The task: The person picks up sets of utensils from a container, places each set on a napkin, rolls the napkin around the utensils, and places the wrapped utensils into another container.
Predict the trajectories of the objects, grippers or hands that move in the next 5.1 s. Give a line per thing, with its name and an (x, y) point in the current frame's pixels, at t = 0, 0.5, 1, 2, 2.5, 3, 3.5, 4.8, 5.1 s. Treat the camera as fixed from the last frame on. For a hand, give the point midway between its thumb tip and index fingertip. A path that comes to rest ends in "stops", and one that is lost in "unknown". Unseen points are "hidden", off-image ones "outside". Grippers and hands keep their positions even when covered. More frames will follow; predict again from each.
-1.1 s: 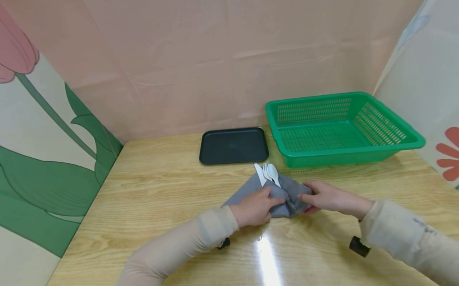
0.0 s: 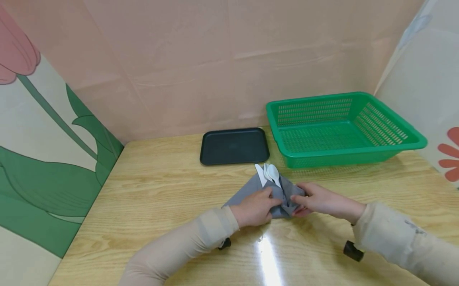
left hand: (286, 208) (285, 209) (285, 207) (285, 207) (284, 207) (284, 204) (282, 202) (274, 207) (274, 209)
right hand: (299, 198) (298, 199) (296, 199) (294, 199) (293, 200) (291, 202) (288, 200) (289, 209) (286, 209)

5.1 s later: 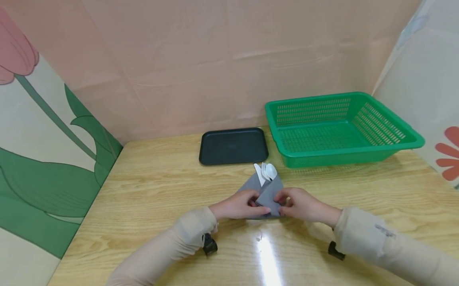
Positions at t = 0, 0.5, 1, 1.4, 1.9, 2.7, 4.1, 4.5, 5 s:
gray cloth napkin: (267, 197) (266, 197) (265, 196) (264, 196) (263, 196) (264, 196) (263, 195) (257, 199) (256, 199)
left hand: (273, 209) (269, 204) (268, 207) (268, 207) (268, 206) (273, 206) (273, 204) (250, 195) (234, 207)

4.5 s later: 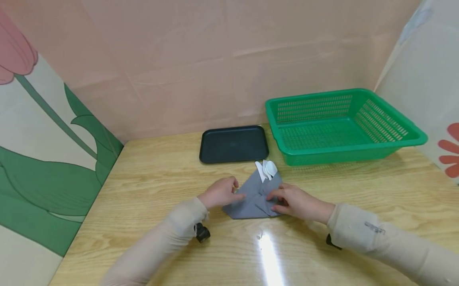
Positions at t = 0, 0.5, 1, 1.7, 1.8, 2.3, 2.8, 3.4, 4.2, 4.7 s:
gray cloth napkin: (257, 197) (256, 197) (257, 196) (259, 195) (259, 195) (261, 195) (263, 194) (266, 194) stops
left hand: (251, 194) (235, 205) (236, 202) (244, 195) (246, 195) (250, 192) (255, 189) (262, 187) (264, 186) (269, 186)

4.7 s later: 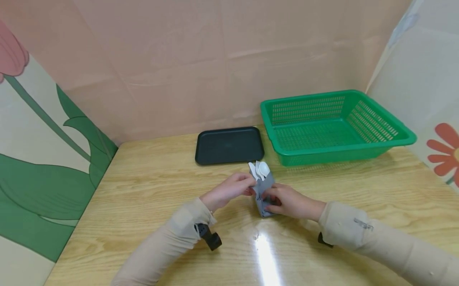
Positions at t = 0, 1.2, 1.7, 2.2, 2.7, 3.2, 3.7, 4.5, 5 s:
left hand: (265, 186) (270, 185) (271, 185) (272, 185) (273, 185) (275, 185) (279, 187) (281, 186) (283, 187)
right hand: (273, 206) (274, 206) (275, 202) (276, 201) (279, 202) (280, 200) (279, 197) stops

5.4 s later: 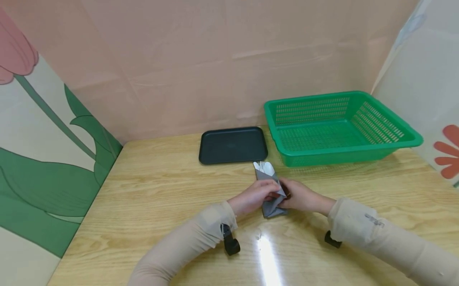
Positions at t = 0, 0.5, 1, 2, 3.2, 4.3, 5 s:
left hand: (288, 190) (292, 192) (292, 192) (288, 198) (291, 199) stops
right hand: (284, 197) (287, 200) (287, 196) (297, 196) (302, 200) (302, 200) (299, 197)

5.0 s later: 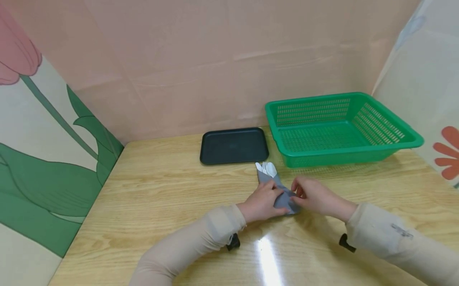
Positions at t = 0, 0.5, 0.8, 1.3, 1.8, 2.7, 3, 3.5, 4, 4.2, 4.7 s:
gray cloth napkin: (278, 194) (276, 195) (275, 194) (275, 194) (275, 195) (273, 195) (273, 195) (273, 195) (272, 194) (271, 194) (270, 188)
white plastic cutlery set: (267, 170) (267, 170) (267, 170) (267, 170) (267, 170) (267, 170) (267, 170) (265, 169) (266, 164) (266, 162) (265, 156)
left hand: (294, 201) (295, 202) (295, 203) (295, 202) (295, 202) (286, 197) (274, 193) (280, 199) (278, 197) (278, 196) (277, 188)
right hand: (300, 197) (294, 204) (292, 204) (292, 203) (292, 203) (291, 202) (291, 202) (291, 203) (288, 203) (287, 203) (284, 197)

